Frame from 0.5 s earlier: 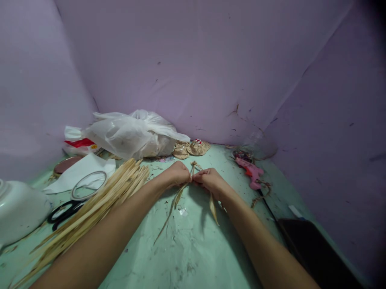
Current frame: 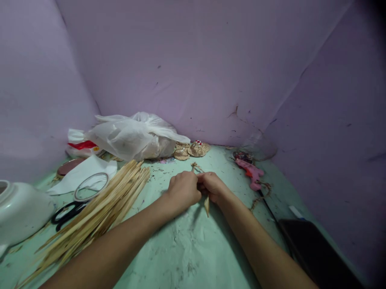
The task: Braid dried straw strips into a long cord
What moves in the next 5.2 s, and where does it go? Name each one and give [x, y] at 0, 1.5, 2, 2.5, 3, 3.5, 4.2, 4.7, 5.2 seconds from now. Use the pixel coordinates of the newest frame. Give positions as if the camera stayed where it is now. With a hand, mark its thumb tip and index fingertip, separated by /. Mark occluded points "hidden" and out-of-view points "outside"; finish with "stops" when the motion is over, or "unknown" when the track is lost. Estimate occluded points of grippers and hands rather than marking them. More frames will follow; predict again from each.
right hand: [195, 182]/[195, 182] [189, 195]/[187, 192] [202, 172]/[200, 172] [192, 183]/[193, 184] [196, 187]/[193, 182] [192, 187]/[190, 185] [194, 187]/[195, 185] [201, 188]/[198, 187] [196, 192]/[193, 194]

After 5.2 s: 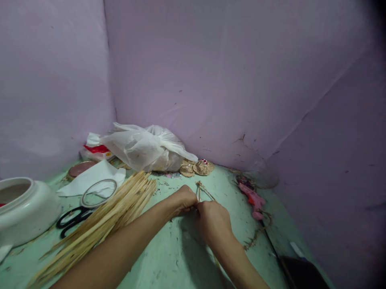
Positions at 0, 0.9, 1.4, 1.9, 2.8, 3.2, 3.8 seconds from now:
left hand: [197, 207]/[196, 204] [197, 208]/[198, 211] [198, 211]/[193, 206] [204, 235]/[203, 229] [198, 205]/[195, 208] unknown
right hand: [202, 214]/[198, 214] [198, 204]/[197, 210] [199, 206]/[197, 208] [202, 207]/[199, 207] [205, 211]/[201, 209] [198, 214]/[198, 211] outside

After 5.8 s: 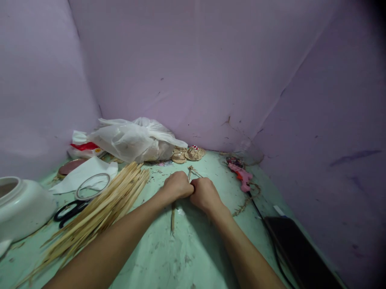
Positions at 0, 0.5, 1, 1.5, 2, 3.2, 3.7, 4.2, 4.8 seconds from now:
right hand: [195, 194]/[191, 191] [189, 196]/[188, 196] [199, 177]/[197, 181] [189, 187]/[188, 192] [189, 190]/[187, 188] [189, 198]/[188, 197] [186, 188]/[184, 192] [188, 190]/[188, 194] [189, 192]/[187, 191]

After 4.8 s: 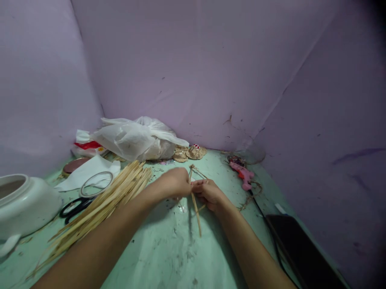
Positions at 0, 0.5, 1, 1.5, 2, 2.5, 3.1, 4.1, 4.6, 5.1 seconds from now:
long dried straw strip: hidden hidden hidden hidden [141, 191] [143, 193] [167, 198] [160, 218] [165, 212] [160, 216]
dried straw strip: hidden hidden hidden hidden [135, 203] [138, 208] [158, 204] stops
left hand: [188, 191]/[186, 193] [170, 180]/[170, 182] [146, 173]/[145, 172] [150, 170]/[151, 168] [159, 162]/[155, 164] [162, 175]/[163, 174] [181, 189]/[182, 190] [184, 191]/[187, 193] [188, 190]/[186, 192] [185, 191]/[187, 190]
right hand: [190, 190]/[188, 189] [189, 190]/[189, 192] [190, 190]/[188, 190] [189, 190]/[188, 190] [190, 190]/[188, 191] [190, 190]/[188, 191] [189, 188]/[187, 191] [188, 190]/[186, 190] [194, 193]/[192, 190] [187, 199]/[185, 196]

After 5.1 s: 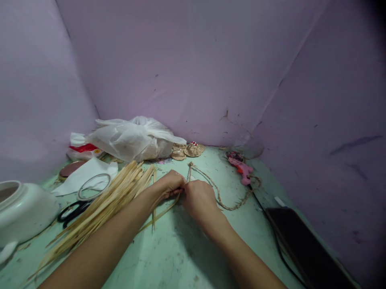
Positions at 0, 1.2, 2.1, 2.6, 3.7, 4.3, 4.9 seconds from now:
long dried straw strip: [160, 215] [157, 219] [174, 226] [183, 229] [218, 226] [213, 218] [214, 221]
left hand: [184, 189]/[185, 188] [182, 191]/[185, 178] [186, 189]/[181, 170] [188, 187]/[183, 174] [191, 187]/[192, 188] [186, 187]/[185, 188] [189, 189]/[186, 186]
right hand: [186, 197]/[184, 194] [188, 188]/[186, 190] [189, 187]/[186, 188] [190, 186]/[189, 185] [187, 186]/[187, 187] [189, 184]/[186, 189] [194, 194]/[191, 194]

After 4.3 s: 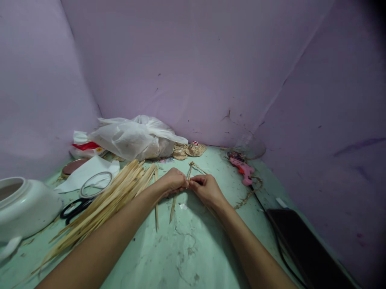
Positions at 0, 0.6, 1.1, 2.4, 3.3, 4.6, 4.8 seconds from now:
long dried straw strip: [214, 218] [215, 220] [216, 222] [221, 227] [222, 228] hidden hidden
left hand: [187, 187]/[187, 187] [190, 188]/[187, 186] [189, 187]/[186, 188] [173, 182]/[175, 184] [177, 190]/[179, 192] [180, 186]/[179, 185] [180, 190]/[182, 190]
right hand: [191, 183]/[187, 188] [195, 194]/[192, 193] [198, 175]/[197, 178] [191, 189]/[191, 193] stops

